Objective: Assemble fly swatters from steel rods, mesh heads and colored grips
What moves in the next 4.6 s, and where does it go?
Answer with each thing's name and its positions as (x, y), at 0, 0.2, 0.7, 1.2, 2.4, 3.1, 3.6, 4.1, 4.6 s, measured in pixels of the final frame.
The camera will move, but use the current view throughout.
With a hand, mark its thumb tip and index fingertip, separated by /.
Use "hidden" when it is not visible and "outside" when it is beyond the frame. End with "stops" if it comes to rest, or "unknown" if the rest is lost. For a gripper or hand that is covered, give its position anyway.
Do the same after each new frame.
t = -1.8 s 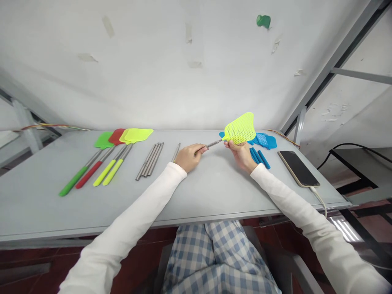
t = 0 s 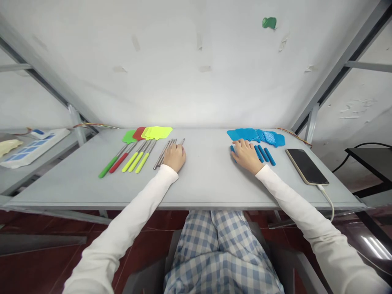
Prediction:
steel rod: (181, 145) (188, 145) (214, 142) (209, 139) (203, 136) (214, 137) (220, 141) (218, 140) (216, 140)
blue grip: (233, 149) (232, 150) (229, 151) (233, 147) (206, 156) (205, 146) (207, 149) (204, 148) (190, 151)
blue mesh swatter head: (235, 135) (235, 135) (235, 135) (235, 135) (232, 137) (234, 135) (241, 123) (242, 125) (242, 127)
left hand: (184, 152)/(183, 150) (192, 151)/(190, 147) (214, 140)/(212, 140) (208, 140)/(206, 139) (207, 134)/(210, 144) (213, 145)/(217, 137) (214, 148)/(216, 145) (212, 146)/(214, 143) (209, 146)/(213, 141)
right hand: (234, 152)/(234, 145) (234, 152)/(235, 150) (232, 152)/(230, 150) (238, 148)/(234, 147) (231, 145)/(238, 139) (244, 131)/(242, 133) (238, 134)/(247, 136) (234, 138)/(244, 139) (231, 138)/(234, 142)

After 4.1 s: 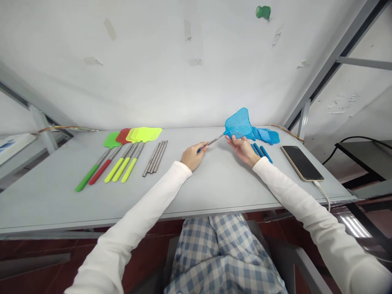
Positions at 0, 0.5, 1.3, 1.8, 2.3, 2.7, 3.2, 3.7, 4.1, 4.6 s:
steel rod: (214, 141) (212, 142) (211, 140) (182, 137) (143, 149) (146, 152) stops
steel rod: (161, 157) (161, 157) (161, 157) (161, 157) (161, 157) (161, 157) (181, 153) (200, 144) stops
blue grip: (199, 150) (183, 154) (185, 155) (170, 147) (150, 160) (136, 169) stops
blue grip: (253, 152) (253, 152) (253, 152) (253, 152) (253, 152) (245, 150) (237, 148) (233, 147) (228, 147) (229, 145)
blue mesh swatter head: (238, 123) (238, 126) (237, 123) (203, 113) (153, 133) (159, 134) stops
left hand: (207, 147)/(209, 144) (204, 147)/(207, 141) (206, 146)/(209, 140) (180, 142)/(180, 141) (151, 154)/(146, 149) (166, 156)/(162, 152) (183, 154)/(178, 148) (198, 140)/(196, 139) (199, 141)/(196, 142) (198, 142)/(197, 144)
right hand: (230, 138)/(240, 138) (227, 138)/(230, 142) (229, 135)/(229, 142) (222, 144)/(218, 142) (223, 148)/(219, 149) (236, 144)/(234, 144) (237, 148)/(233, 141) (231, 147)/(233, 145) (228, 148)/(224, 147) (226, 145)/(223, 144)

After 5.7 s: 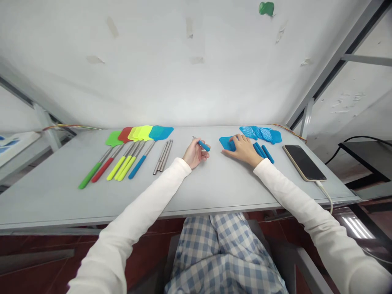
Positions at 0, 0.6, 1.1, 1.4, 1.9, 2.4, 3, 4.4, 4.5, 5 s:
steel rod: (198, 141) (204, 132) (219, 138) (221, 142) (222, 144) (218, 139) (216, 141) (149, 143) (154, 148) (160, 150)
blue grip: (205, 146) (196, 154) (202, 159) (205, 151) (206, 151) (203, 149) (201, 150) hidden hidden hidden
blue mesh swatter head: (228, 143) (229, 145) (234, 138) (237, 134) (234, 123) (240, 120) (242, 123) (159, 124) (163, 132) (167, 132)
left hand: (202, 137)/(202, 144) (205, 135)/(214, 138) (216, 147)/(221, 141) (215, 148)/(217, 149) (212, 150)/(214, 150) (209, 146)/(210, 146) (209, 146)/(212, 144) (151, 156)/(151, 143) (156, 158)/(154, 146) (169, 156)/(166, 154)
right hand: (224, 150)/(230, 142) (223, 155)/(229, 142) (232, 145)/(226, 134) (247, 127)/(250, 117) (237, 133)/(244, 130) (236, 133)/(246, 136) (233, 136)/(244, 140) (225, 146)/(223, 146) (225, 146)/(223, 146) (246, 138)/(243, 137)

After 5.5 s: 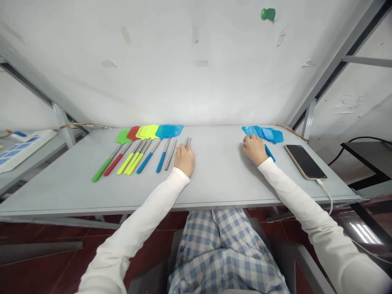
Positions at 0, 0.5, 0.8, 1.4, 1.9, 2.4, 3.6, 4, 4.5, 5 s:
steel rod: (189, 145) (195, 142) (208, 144) (208, 138) (214, 140) (206, 139) (217, 129) (224, 142) stops
steel rod: (186, 144) (174, 151) stops
blue grip: (242, 149) (235, 150) (238, 148) (234, 145) (233, 142) (228, 142) (206, 141) (200, 151) (199, 151) (207, 150)
blue mesh swatter head: (249, 131) (249, 131) (249, 131) (249, 131) (249, 131) (249, 131) (239, 130) (235, 127) (243, 124) (246, 125)
left hand: (192, 154)/(190, 151) (198, 147)/(196, 143) (207, 145)/(208, 144) (200, 133)/(196, 136) (212, 138)/(207, 139) (215, 139)/(216, 140) (215, 137)/(216, 139) (218, 148)/(218, 146) (216, 146)/(216, 145) (216, 146)/(216, 146)
right hand: (246, 144)/(245, 143) (231, 153)/(228, 145) (239, 149)/(237, 147) (235, 147)/(233, 146) (233, 144)/(232, 144) (242, 131)/(238, 128) (248, 128)/(246, 128) (240, 136)/(244, 133) (240, 133)/(246, 130) (239, 134)/(243, 133)

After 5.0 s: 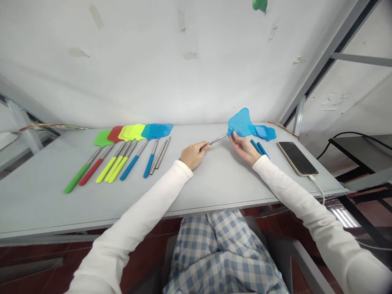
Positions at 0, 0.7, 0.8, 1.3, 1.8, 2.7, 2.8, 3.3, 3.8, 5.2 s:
steel rod: (216, 140) (215, 140) (216, 140) (214, 143) (196, 137) (187, 136) (191, 138) (187, 137) (176, 138) (167, 148)
steel rod: (164, 153) (164, 153) (164, 153) (164, 153) (164, 153) (195, 150) (201, 153) (193, 153) (185, 153) (204, 151)
steel rod: (159, 157) (159, 157) (159, 157) (159, 157) (159, 157) (194, 154) (198, 162) (179, 180) (181, 179) (226, 150)
blue grip: (200, 150) (190, 153) (190, 153) (198, 152) (172, 158) hidden hidden hidden hidden (161, 166)
blue mesh swatter head: (241, 123) (239, 125) (240, 124) (239, 127) (212, 121) (198, 115) (202, 114) (197, 115) (185, 123) (174, 131)
left hand: (209, 146)/(209, 146) (209, 146)/(209, 147) (209, 146)/(209, 146) (210, 146)/(212, 150) (194, 140)/(190, 142) (186, 141)/(185, 140) (191, 142)/(191, 141) (188, 140)/(187, 140) (174, 142)/(174, 138) (202, 154)/(204, 149)
right hand: (233, 133)/(237, 131) (230, 134)/(233, 132) (229, 134)/(231, 131) (226, 136)/(228, 133) (227, 136)/(227, 135) (223, 146)/(221, 144) (218, 149)/(216, 147) (185, 190)/(183, 166) (197, 171)/(188, 166) (225, 153)/(210, 152)

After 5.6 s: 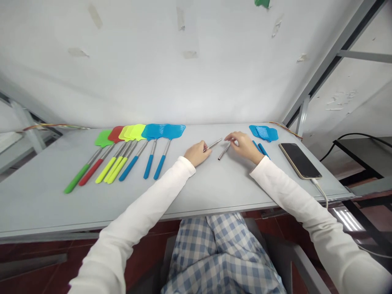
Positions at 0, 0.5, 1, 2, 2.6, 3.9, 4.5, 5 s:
steel rod: (211, 146) (206, 139) (202, 141) (201, 140) (198, 132) (215, 139) stops
blue grip: (257, 147) (244, 143) (231, 138) (222, 144) (202, 153) (202, 148) stops
blue mesh swatter head: (255, 131) (255, 131) (255, 131) (255, 131) (249, 132) (224, 127) (235, 120) (236, 121)
left hand: (209, 150)/(207, 150) (210, 141)/(208, 140) (207, 139)/(205, 139) (213, 140)/(215, 139) (203, 132)/(205, 140) (210, 145)/(207, 147) stops
right hand: (232, 142)/(224, 141) (239, 144)/(235, 139) (228, 141)/(229, 139) (233, 133)/(228, 131) (247, 137)/(248, 132) (228, 134)/(231, 133) (234, 130)/(237, 128) (233, 131)/(236, 128)

